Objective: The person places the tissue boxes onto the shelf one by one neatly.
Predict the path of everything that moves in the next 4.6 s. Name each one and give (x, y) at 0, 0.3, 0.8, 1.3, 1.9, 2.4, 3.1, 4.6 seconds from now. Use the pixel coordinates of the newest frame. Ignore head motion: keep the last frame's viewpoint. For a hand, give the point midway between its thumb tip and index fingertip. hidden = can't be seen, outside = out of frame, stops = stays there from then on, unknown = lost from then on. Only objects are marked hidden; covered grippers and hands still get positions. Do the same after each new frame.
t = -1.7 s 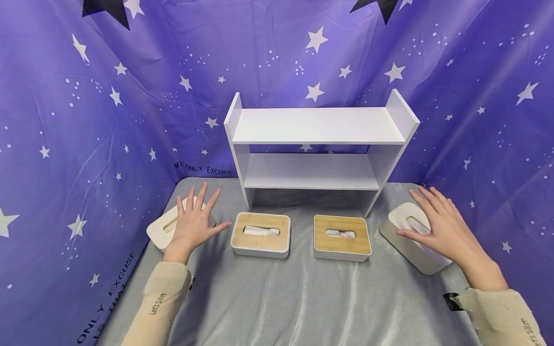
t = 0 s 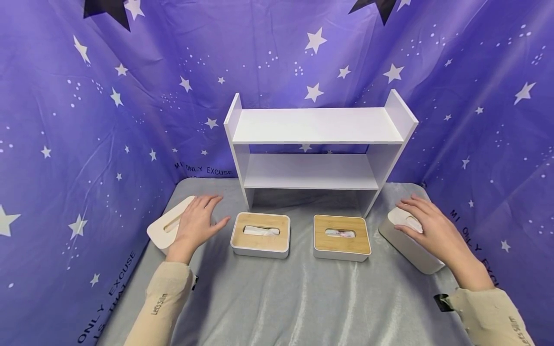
left hand: (228, 208) (227, 211) (228, 217) (229, 220) (232, 222) (236, 225) (242, 227) (239, 235)
right hand: (402, 217) (400, 219) (395, 223) (389, 226) (375, 225) (362, 226) (347, 231) (316, 237)

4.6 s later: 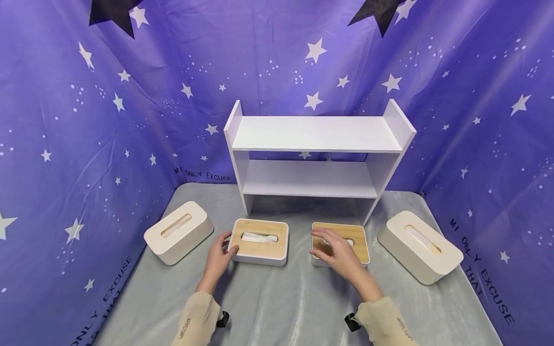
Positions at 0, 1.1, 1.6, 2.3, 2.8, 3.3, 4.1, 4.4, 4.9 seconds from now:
right hand: (315, 244) (290, 244) (289, 245) (288, 250) stops

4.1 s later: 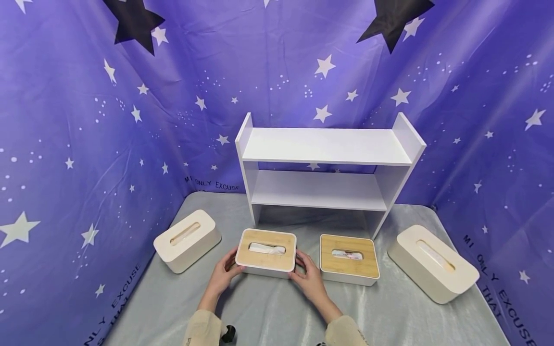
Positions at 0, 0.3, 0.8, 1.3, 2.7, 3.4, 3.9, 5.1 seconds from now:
left hand: (245, 258) (245, 258) (246, 259) (246, 257) (245, 254) (248, 250) (249, 247) (255, 241)
right hand: (296, 263) (296, 263) (298, 263) (299, 262) (300, 258) (303, 255) (305, 251) (314, 246)

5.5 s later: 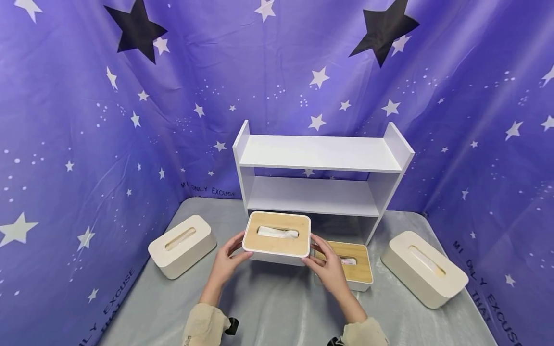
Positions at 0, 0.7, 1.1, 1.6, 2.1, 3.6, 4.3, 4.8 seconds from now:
left hand: (252, 242) (254, 239) (255, 238) (257, 237) (259, 236) (261, 223) (260, 221) (258, 218)
right hand: (310, 247) (313, 243) (315, 242) (317, 241) (319, 240) (323, 226) (320, 224) (318, 221)

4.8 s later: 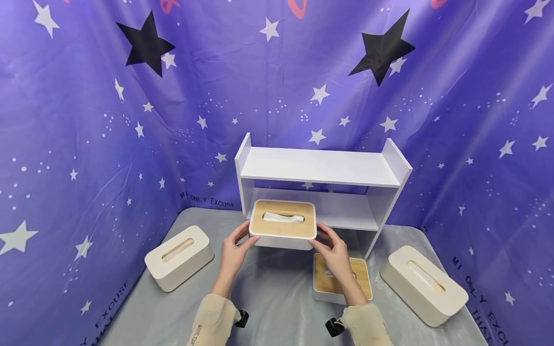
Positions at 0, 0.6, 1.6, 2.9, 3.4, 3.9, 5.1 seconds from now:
left hand: (257, 229) (256, 226) (256, 226) (255, 224) (256, 222) (258, 221) (272, 233)
right hand: (317, 232) (317, 229) (316, 230) (307, 231) (303, 231) (295, 238) (305, 248)

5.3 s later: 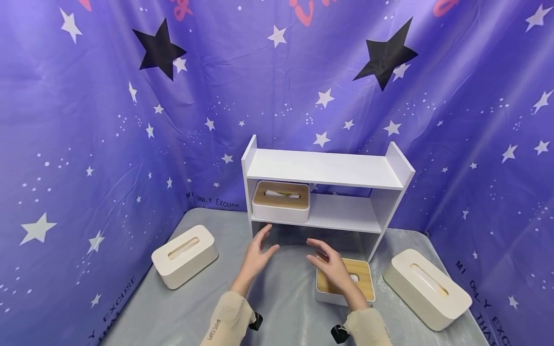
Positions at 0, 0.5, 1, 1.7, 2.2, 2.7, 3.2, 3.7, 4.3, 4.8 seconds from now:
left hand: (279, 236) (285, 243) (292, 250) (305, 261) (314, 270) (321, 276) (325, 279) stops
right hand: (312, 249) (325, 255) (341, 261) (362, 269) (371, 274) (374, 281) (373, 286) stops

